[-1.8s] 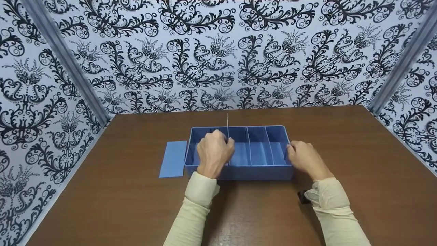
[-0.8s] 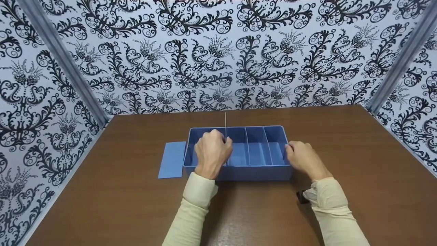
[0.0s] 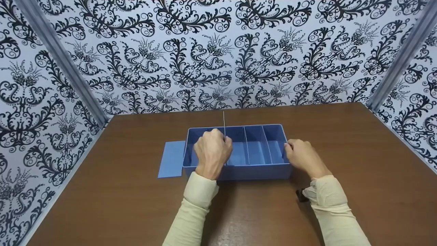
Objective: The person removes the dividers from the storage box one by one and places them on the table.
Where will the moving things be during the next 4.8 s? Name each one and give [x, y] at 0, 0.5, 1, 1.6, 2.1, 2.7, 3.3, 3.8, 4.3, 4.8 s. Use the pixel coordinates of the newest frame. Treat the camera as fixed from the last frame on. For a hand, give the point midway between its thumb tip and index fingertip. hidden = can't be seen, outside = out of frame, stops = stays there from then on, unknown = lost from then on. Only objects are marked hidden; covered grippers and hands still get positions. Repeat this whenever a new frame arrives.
blue plastic divider: [225, 134] [223, 133] [223, 133] [222, 133] [223, 132] [221, 132] [219, 131] [215, 131] [211, 128] [205, 130]
left hand: [224, 144] [223, 144] [223, 143] [222, 141] [222, 142] [219, 141] [218, 142] [214, 140] [209, 139] [203, 140]
right hand: [287, 150] [288, 151] [288, 152] [287, 152] [287, 152] [287, 153] [281, 145] [274, 150] [282, 150] [287, 147]

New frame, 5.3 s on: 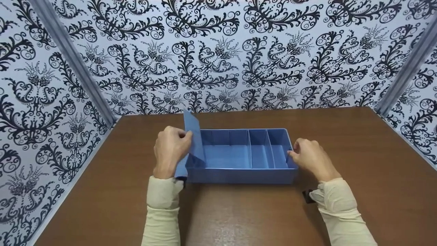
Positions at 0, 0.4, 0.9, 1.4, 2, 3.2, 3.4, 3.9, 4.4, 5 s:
blue plastic divider: [195, 135] [169, 134] [149, 137] [134, 140] [141, 146] [151, 151] [152, 152] [154, 153] [156, 154] [158, 156]
left hand: [192, 139] [172, 142] [163, 146] [153, 151] [151, 156] [153, 161] [152, 161] [149, 163] [149, 164] [147, 167]

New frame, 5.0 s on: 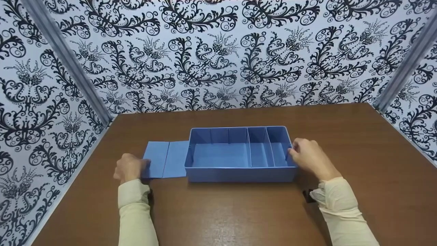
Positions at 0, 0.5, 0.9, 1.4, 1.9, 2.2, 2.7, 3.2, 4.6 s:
left hand: [145, 166] [142, 166] [147, 162] [167, 150] [183, 151] [191, 154] [195, 159] stops
right hand: [293, 153] [292, 153] [292, 153] [292, 152] [293, 150] [293, 148] [293, 146] [294, 146] [256, 145]

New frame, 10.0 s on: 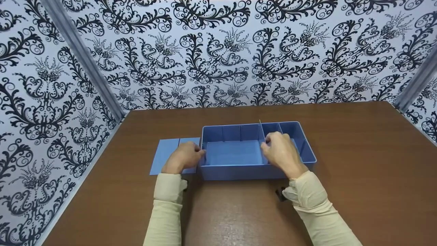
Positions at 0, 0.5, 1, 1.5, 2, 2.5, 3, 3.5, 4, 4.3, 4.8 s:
right hand: [265, 145] [265, 144] [265, 143] [265, 141] [266, 141] [266, 141] [266, 140] [267, 140] [267, 138] stops

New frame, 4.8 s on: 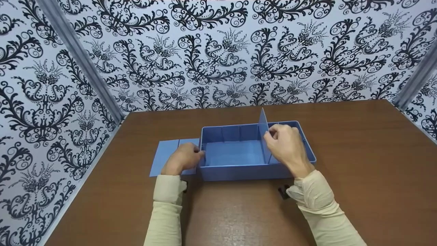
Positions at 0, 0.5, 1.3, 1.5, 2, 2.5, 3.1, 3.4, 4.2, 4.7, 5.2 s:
blue plastic divider: [265, 133] [267, 132] [284, 126] [294, 123] [307, 120] [322, 119] [327, 123] [328, 128] [326, 138] [324, 141] [323, 144]
right hand: [268, 135] [270, 133] [290, 123] [300, 120] [317, 117] [335, 117] [340, 122] [340, 126] [336, 137] [334, 140] [332, 144]

